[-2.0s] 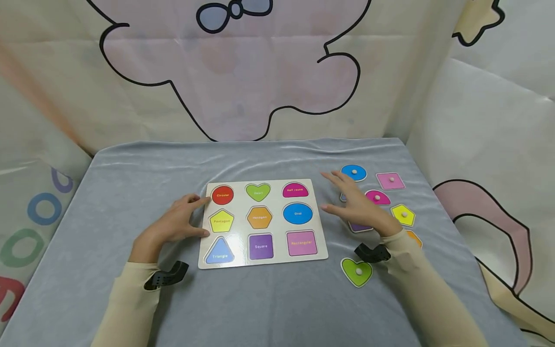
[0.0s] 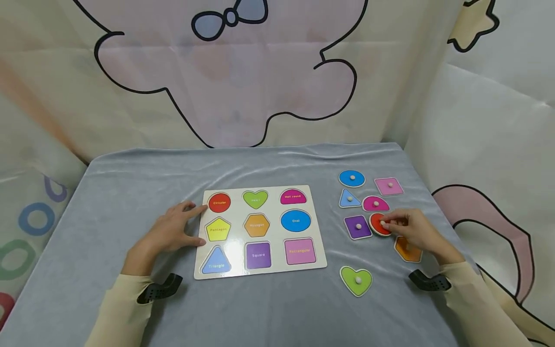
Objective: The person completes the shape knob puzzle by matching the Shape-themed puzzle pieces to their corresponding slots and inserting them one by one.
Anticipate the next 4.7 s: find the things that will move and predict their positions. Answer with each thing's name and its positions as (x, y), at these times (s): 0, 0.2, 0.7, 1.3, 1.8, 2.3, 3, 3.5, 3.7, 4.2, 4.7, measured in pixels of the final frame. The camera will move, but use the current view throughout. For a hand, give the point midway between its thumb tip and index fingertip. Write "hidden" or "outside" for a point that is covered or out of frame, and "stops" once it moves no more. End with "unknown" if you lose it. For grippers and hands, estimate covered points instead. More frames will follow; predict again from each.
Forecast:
red circle puzzle piece: (381, 224) (372, 219) (321, 210) (276, 208) (261, 206) (236, 202) (217, 203) stops
right hand: (388, 225) (379, 221) (326, 210) (280, 209) (265, 207) (240, 202) (219, 201) (218, 202) (218, 203) (218, 202) (223, 198)

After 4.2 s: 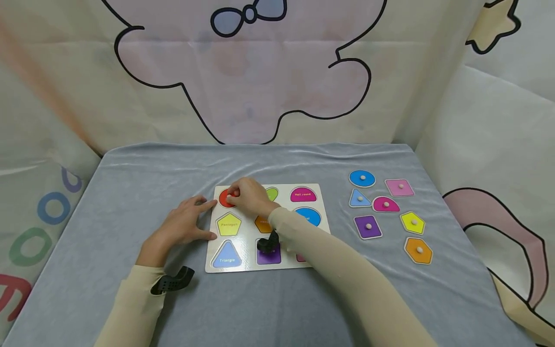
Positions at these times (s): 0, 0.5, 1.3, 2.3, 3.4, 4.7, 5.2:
green heart puzzle piece: (364, 281) (364, 281) (364, 281) (364, 281) (369, 280) (351, 242) (317, 212)
right hand: (230, 198) (235, 194) (273, 193) (346, 240) (370, 282) (358, 246) (324, 214)

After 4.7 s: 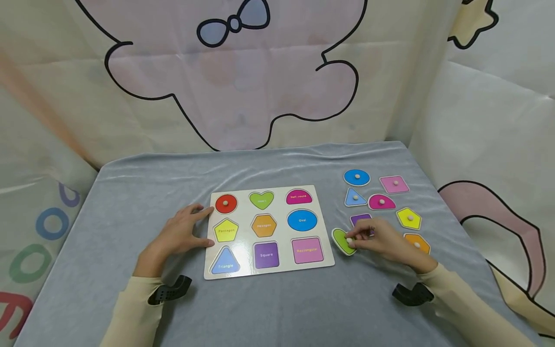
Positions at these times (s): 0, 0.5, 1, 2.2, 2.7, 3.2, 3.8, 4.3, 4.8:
green heart puzzle piece: (345, 241) (311, 213) (281, 201) (259, 200) stops
right hand: (352, 245) (317, 215) (286, 201) (262, 198) (262, 199) (262, 199) (264, 194) (280, 200) (318, 199)

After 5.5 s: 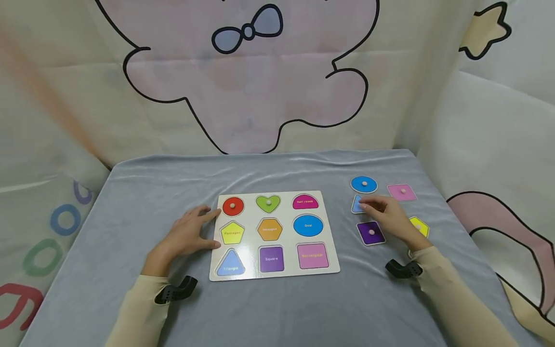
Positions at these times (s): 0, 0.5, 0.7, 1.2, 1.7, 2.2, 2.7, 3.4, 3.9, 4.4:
magenta semicircle puzzle piece: (388, 210) (388, 210) (387, 210) (388, 210) (388, 209) (375, 202) (348, 201) (311, 201) (304, 202) (304, 201)
right hand: (365, 206) (387, 203) (390, 207) (394, 209) (395, 210) (382, 205) (355, 203) (317, 202) (308, 203) (309, 204)

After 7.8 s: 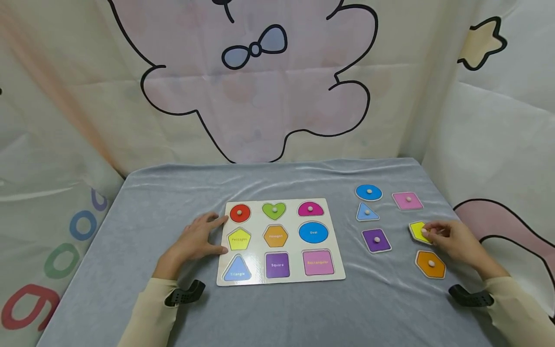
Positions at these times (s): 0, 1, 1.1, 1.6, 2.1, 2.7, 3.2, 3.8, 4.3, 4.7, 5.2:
yellow pentagon puzzle piece: (421, 232) (340, 219) (332, 219) (299, 223) (270, 228) (247, 230) (240, 236) stops
right hand: (429, 234) (346, 220) (337, 220) (304, 224) (275, 230) (252, 232) (244, 237) (241, 239) (240, 239) (245, 234) (257, 237)

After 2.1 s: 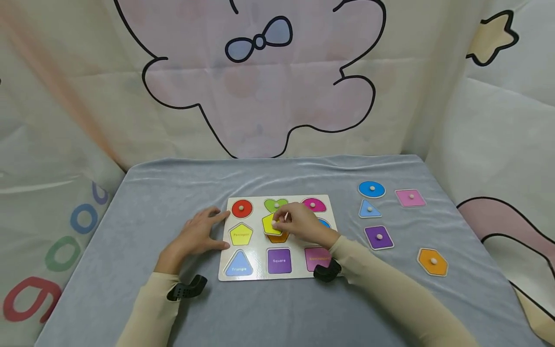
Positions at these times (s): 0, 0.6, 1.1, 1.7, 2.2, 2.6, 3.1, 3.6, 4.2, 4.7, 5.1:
yellow pentagon puzzle piece: (273, 225) (249, 227) (242, 232) stops
right hand: (278, 227) (254, 228) (246, 233) (243, 236) (243, 236) (247, 231) (259, 233) (277, 234) (318, 229) (352, 229) (387, 235)

